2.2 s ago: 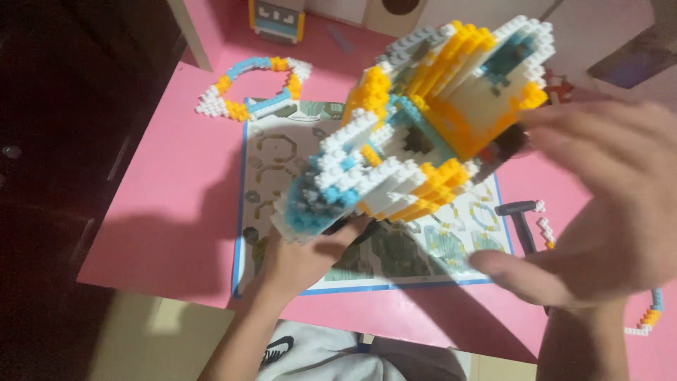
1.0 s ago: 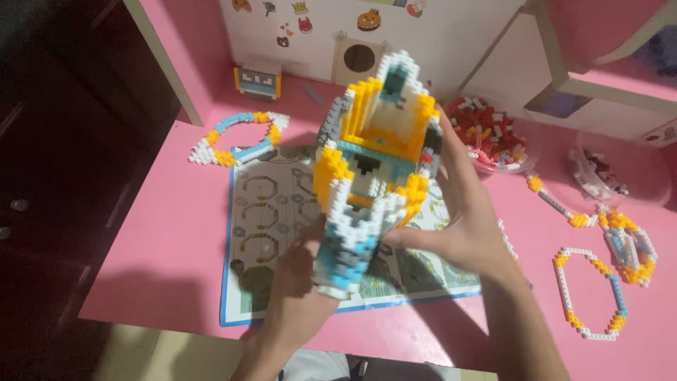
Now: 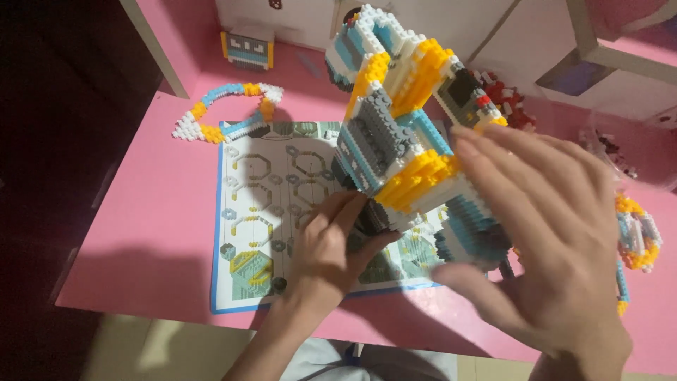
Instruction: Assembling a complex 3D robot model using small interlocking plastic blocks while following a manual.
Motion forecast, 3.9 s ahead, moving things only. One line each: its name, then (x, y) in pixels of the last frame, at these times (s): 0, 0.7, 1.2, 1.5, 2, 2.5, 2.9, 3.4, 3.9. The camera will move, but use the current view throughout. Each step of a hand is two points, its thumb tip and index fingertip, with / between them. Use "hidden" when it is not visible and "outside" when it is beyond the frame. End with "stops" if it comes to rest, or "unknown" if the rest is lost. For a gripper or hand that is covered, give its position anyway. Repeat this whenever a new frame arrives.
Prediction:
white, yellow and blue block robot model: (413, 148) (411, 129) (407, 120) (406, 119) (407, 116) (419, 119) stops
left hand: (396, 234)/(370, 197) (373, 215)/(310, 167) (362, 185)/(350, 154) (361, 187)/(351, 148) (361, 186)/(352, 138) stops
right hand: (441, 267)/(467, 153) (481, 167)/(493, 121) (383, 188)/(452, 112) (373, 186)/(436, 118) (378, 180)/(438, 125) (396, 185)/(475, 158) (389, 184)/(458, 154) (386, 177)/(443, 131) (386, 182)/(455, 130)

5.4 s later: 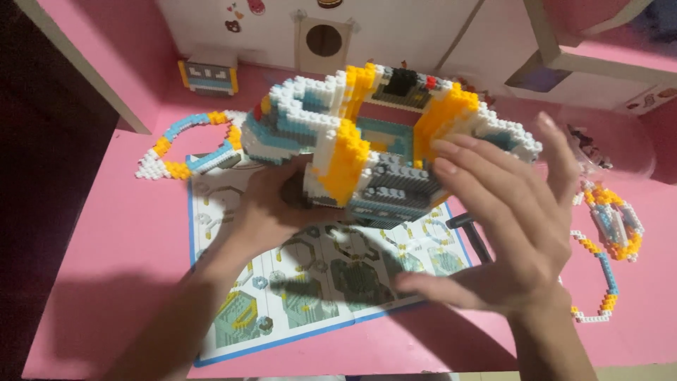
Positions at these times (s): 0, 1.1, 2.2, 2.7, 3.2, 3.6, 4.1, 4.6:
white, yellow and blue block robot model: (389, 146) (400, 156) (394, 159) (383, 161) (363, 165) (363, 162) (381, 164) (375, 163)
left hand: (346, 217)/(327, 181) (356, 225)/(350, 171) (355, 225)/(350, 172) (318, 232)/(301, 164) (302, 212)/(294, 173) (302, 211)/(296, 177) (303, 213)/(290, 185) (304, 208)/(293, 183)
right hand: (394, 295)/(434, 171) (337, 293)/(374, 160) (325, 267)/(352, 150) (321, 282)/(357, 143) (287, 273)/(306, 142) (284, 266)/(303, 143) (349, 258)/(367, 84) (310, 252)/(324, 115)

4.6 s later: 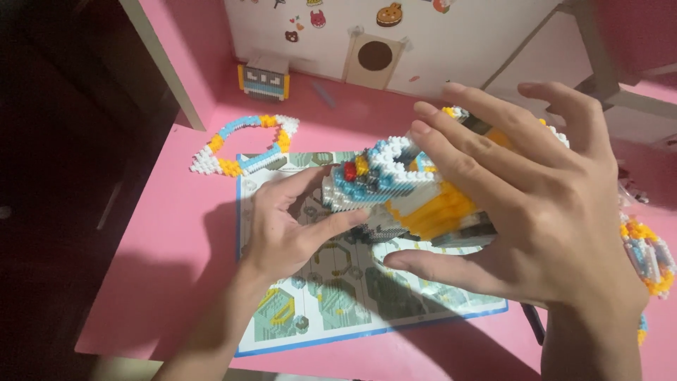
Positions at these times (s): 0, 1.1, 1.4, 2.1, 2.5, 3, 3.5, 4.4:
white, yellow and blue block robot model: (439, 180) (462, 177) (447, 180) (432, 176) (427, 169) (427, 176) (436, 177) (431, 170)
left hand: (366, 215)/(355, 191) (394, 235)/(376, 210) (387, 240)/(381, 205) (382, 228)/(395, 215) (379, 228)/(388, 209) (371, 224)/(383, 205) (385, 235)/(393, 210) (393, 234)/(385, 206)
right hand: (382, 257)/(411, 133) (415, 301)/(469, 180) (513, 266)/(585, 243) (490, 256)/(592, 230) (446, 280)/(538, 202) (466, 286)/(530, 207) (525, 279)/(637, 198) (409, 348)/(426, 371)

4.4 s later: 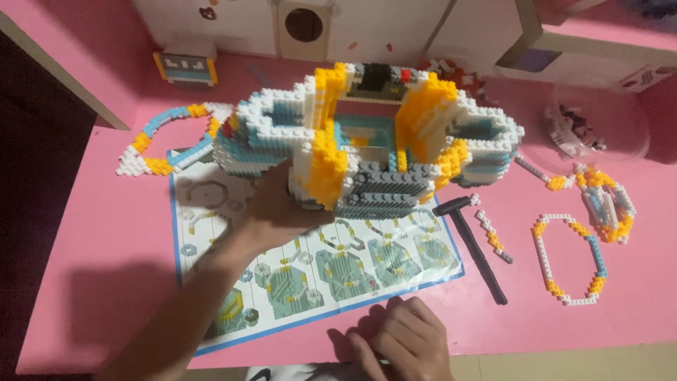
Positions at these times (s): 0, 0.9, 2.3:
white, yellow and blue block robot model: (368, 143) (271, 185) (355, 223)
left hand: (336, 214)/(326, 186) (281, 260)/(264, 275) (329, 348)/(265, 278)
right hand: (351, 328)/(371, 347) (347, 329)/(370, 344) (290, 282)/(300, 262)

